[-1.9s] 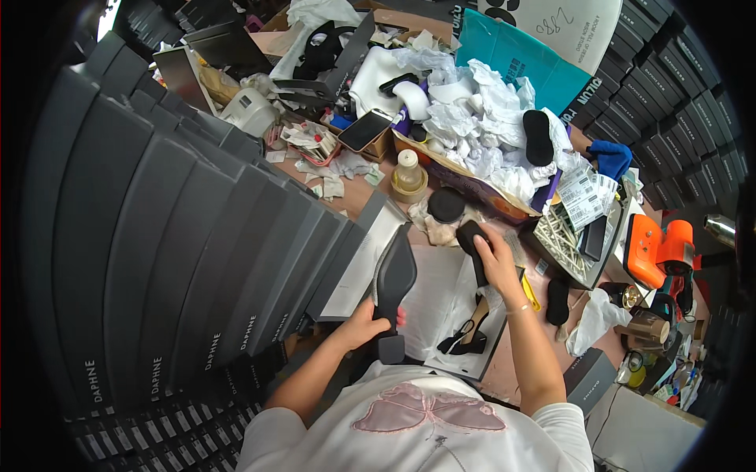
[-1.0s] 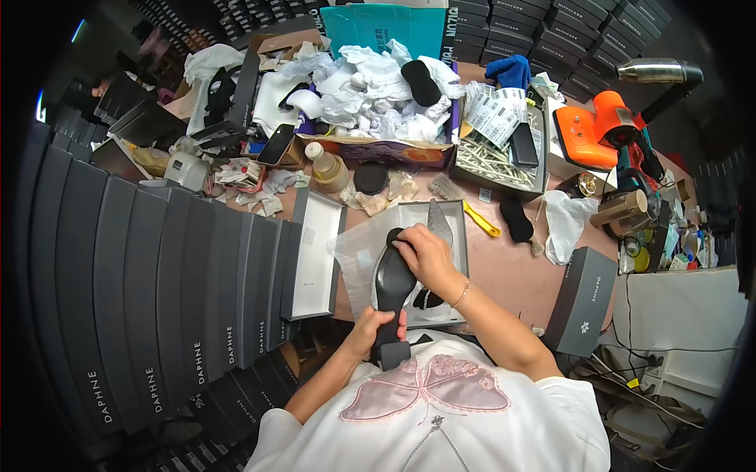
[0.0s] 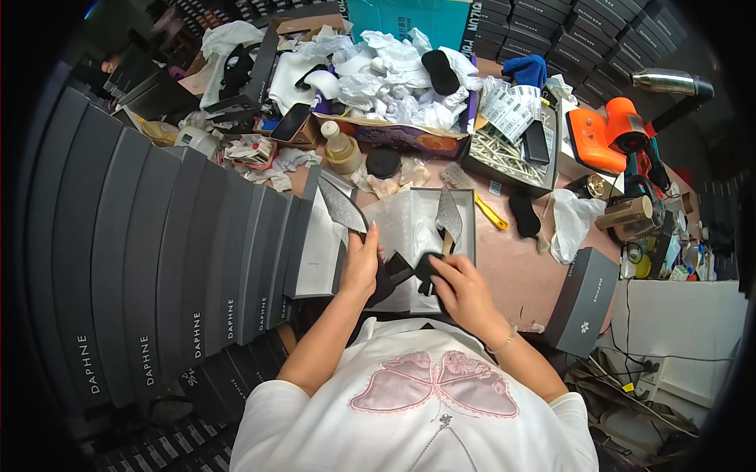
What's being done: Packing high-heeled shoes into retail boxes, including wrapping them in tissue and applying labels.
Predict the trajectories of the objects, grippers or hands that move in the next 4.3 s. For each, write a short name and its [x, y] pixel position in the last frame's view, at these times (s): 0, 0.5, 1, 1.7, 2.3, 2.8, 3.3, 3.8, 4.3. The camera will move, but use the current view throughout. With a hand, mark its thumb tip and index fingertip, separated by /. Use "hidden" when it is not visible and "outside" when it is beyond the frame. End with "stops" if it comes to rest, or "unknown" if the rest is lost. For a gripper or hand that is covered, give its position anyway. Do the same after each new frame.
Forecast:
black and silver high-heeled shoe: [365, 240] [379, 246] [383, 231] stops
black and silver high-heeled shoe: [449, 234] [449, 234] [449, 234] [440, 224] [425, 223] [499, 264] [534, 270] [531, 282] [531, 282]
black peanut-shaped sponge: [430, 270] [419, 270] [515, 287] [481, 269] [460, 292] [480, 266] [495, 245] stops
white fabric shoe bag: hidden hidden hidden hidden hidden [436, 244] [441, 247] [438, 269] [444, 299]
left hand: [374, 223]/[377, 224] [357, 216]/[382, 227] [388, 246]/[376, 234] [453, 220]/[450, 232] [425, 221]/[434, 215] [492, 280]/[490, 269] [429, 232]/[430, 227] [430, 261]/[431, 253] [437, 267]/[437, 258]
right hand: [428, 284]/[422, 264] [429, 287]/[418, 273] [508, 285]/[502, 278] [471, 292]/[468, 270] [453, 297]/[445, 278] [485, 297]/[471, 274] [520, 284]/[530, 271] [447, 261]/[441, 263] [451, 280]/[459, 258]

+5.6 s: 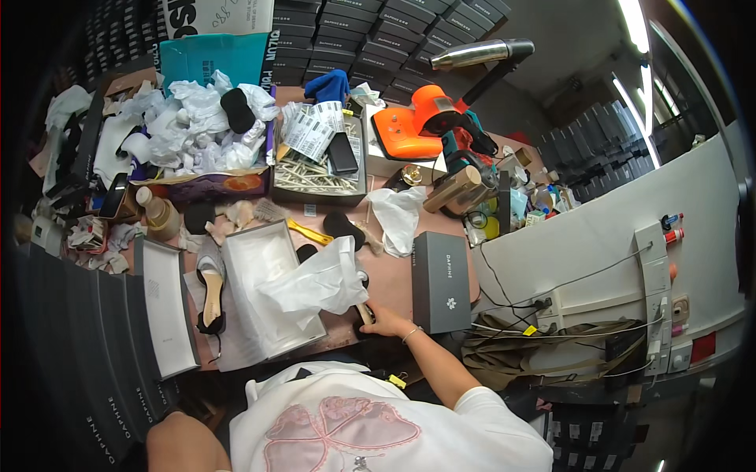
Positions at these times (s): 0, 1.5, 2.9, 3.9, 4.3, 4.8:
black and silver high-heeled shoe: [364, 309] [394, 297] hidden hidden hidden hidden
white fabric shoe bag: [319, 283] [310, 212] [338, 298] [395, 268] [343, 257] [269, 299]
translucent white tissue sheet: [240, 313] [240, 313] [240, 313] [311, 281] [332, 275] [332, 275]
right hand: [364, 328]/[366, 299] [448, 329]/[384, 295] [326, 318]/[322, 298] [414, 302]/[372, 298] [352, 260]/[335, 257] [281, 315]/[282, 296]

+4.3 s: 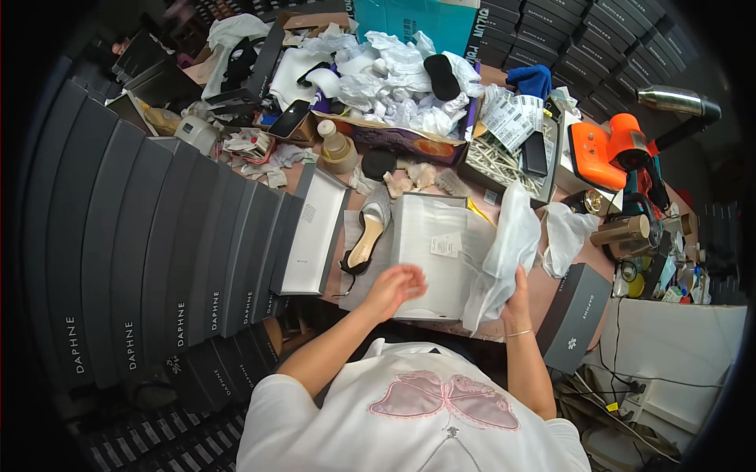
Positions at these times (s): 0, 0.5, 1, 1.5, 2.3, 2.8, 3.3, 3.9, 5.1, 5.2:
black and silver high-heeled shoe: [367, 232] [367, 232] [367, 232] [367, 232] [420, 246] [443, 285] [444, 266] [444, 266] [417, 348] [421, 343]
white fabric shoe bag: [504, 254] [415, 263] [404, 246] [432, 258] [434, 242] stops
white fabric shoe bag: [566, 236] [566, 236] [566, 236] [566, 236] [566, 236] [566, 236] [547, 229] [347, 313] [355, 281] [354, 282]
left hand: [415, 277]/[423, 275] [380, 294]/[381, 287] [393, 297]/[398, 281] [438, 270]/[445, 256] [404, 297]/[403, 269] [432, 258]/[450, 243] [487, 296]/[491, 246] [333, 295]/[336, 284] [381, 274]/[383, 265] [380, 278]/[381, 269]
right hand: [512, 261]/[496, 251] [420, 282]/[428, 265] [420, 281]/[428, 270] [464, 269]/[472, 245] [410, 308]/[420, 287] [552, 248]/[575, 235] [561, 232]/[548, 237] [364, 311]/[365, 294] [458, 372]/[441, 329] [452, 359]/[438, 322]

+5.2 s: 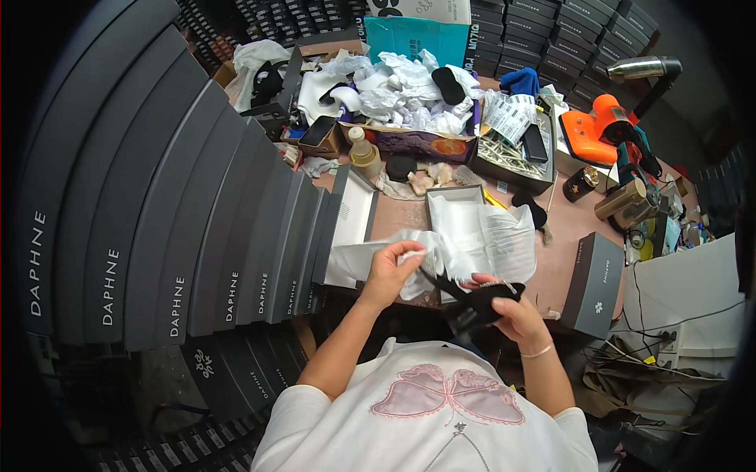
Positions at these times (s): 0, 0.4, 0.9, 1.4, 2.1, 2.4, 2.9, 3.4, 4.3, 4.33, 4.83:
black and silver high-heeled shoe: [468, 297] [445, 277] [468, 284] hidden hidden hidden hidden hidden hidden hidden hidden
white fabric shoe bag: [396, 260] [398, 256] [407, 252] [445, 233] [437, 241] [432, 208] [450, 210] [435, 241] [455, 246] [455, 247] [469, 246]
translucent white tissue sheet: [509, 243] [509, 243] [509, 243] [509, 243] [509, 243] [509, 243] [509, 243] [509, 243] [501, 258] [501, 256] [522, 241]
left hand: [418, 254]/[419, 247] [413, 260]/[416, 252] [439, 281]/[441, 270] [453, 298]/[455, 289] [362, 255]/[370, 256] [470, 274]/[443, 237] [465, 285]/[464, 255] [392, 256]/[381, 222] [471, 256]/[443, 225] [470, 256]/[441, 225] [449, 256]/[440, 235]
right hand: [499, 307]/[478, 282] [497, 279]/[470, 274] [505, 287]/[481, 279] [490, 276]/[474, 262] [490, 224]/[475, 213] [479, 244]/[471, 228] [456, 261]/[455, 248] [505, 271]/[488, 251] [510, 220]/[504, 220] [515, 215]/[509, 216] [551, 198]/[545, 196]

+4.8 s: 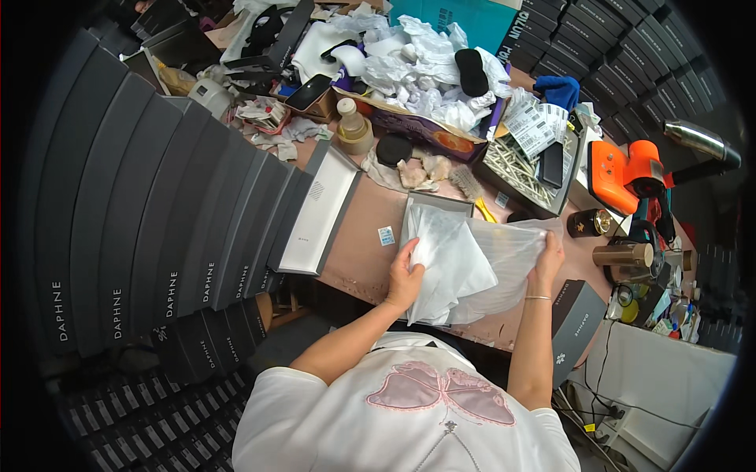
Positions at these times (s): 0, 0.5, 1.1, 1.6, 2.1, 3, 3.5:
gray shoebox base: [435, 258] [435, 258] [435, 258] [435, 258] [435, 258] [440, 252] [499, 264]
gray shoebox lid: [315, 209] [315, 209] [315, 209] [315, 209] [366, 198] [434, 249] [500, 256]
translucent white tissue sheet: [506, 264] [444, 254] [434, 251] [448, 233] [448, 233] hidden hidden
left hand: [421, 264]/[416, 238] [452, 267]/[439, 239] [441, 307]/[425, 279] [444, 277]/[423, 248] [383, 265]/[386, 264] [423, 280]/[411, 270] [432, 296]/[445, 266]
right hand: [550, 233]/[545, 228] [488, 283]/[487, 257] [419, 240]/[417, 215] [389, 176]/[391, 170] [405, 165]/[398, 155] [476, 247]/[478, 230] [524, 306]/[535, 274]

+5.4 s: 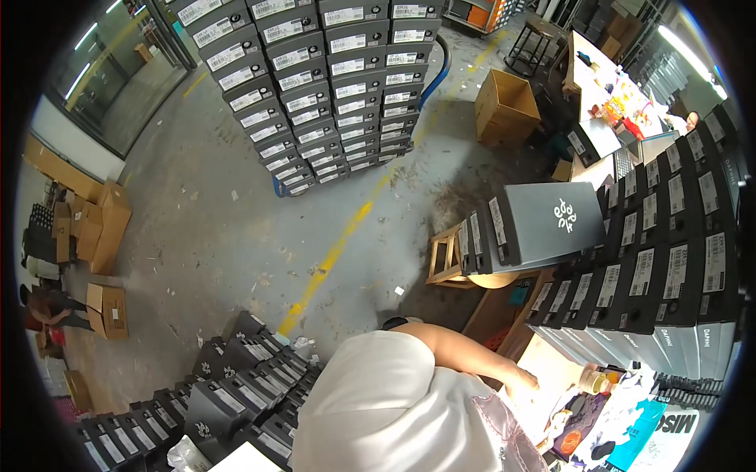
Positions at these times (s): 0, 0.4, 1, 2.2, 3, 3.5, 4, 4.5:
gray shoebox base: hidden hidden [535, 425] [512, 419] stops
gray shoebox lid: hidden hidden [547, 420] [539, 380] [547, 376] stops
cream high-heeled shoe with bow: hidden hidden hidden hidden [523, 451] outside stops
cream high-heeled shoe with bow: hidden hidden hidden hidden [524, 421] [525, 422] [556, 386] [556, 386]
translucent white tissue sheet: hidden hidden hidden hidden [507, 432] [507, 432] [508, 439] [504, 453]
left hand: [514, 411]/[529, 405] [534, 421]/[547, 414] [556, 390]/[552, 403] [543, 379]/[551, 369] [521, 412]/[525, 409] [532, 412]/[538, 408] [522, 423]/[536, 424] [504, 421]/[506, 421]

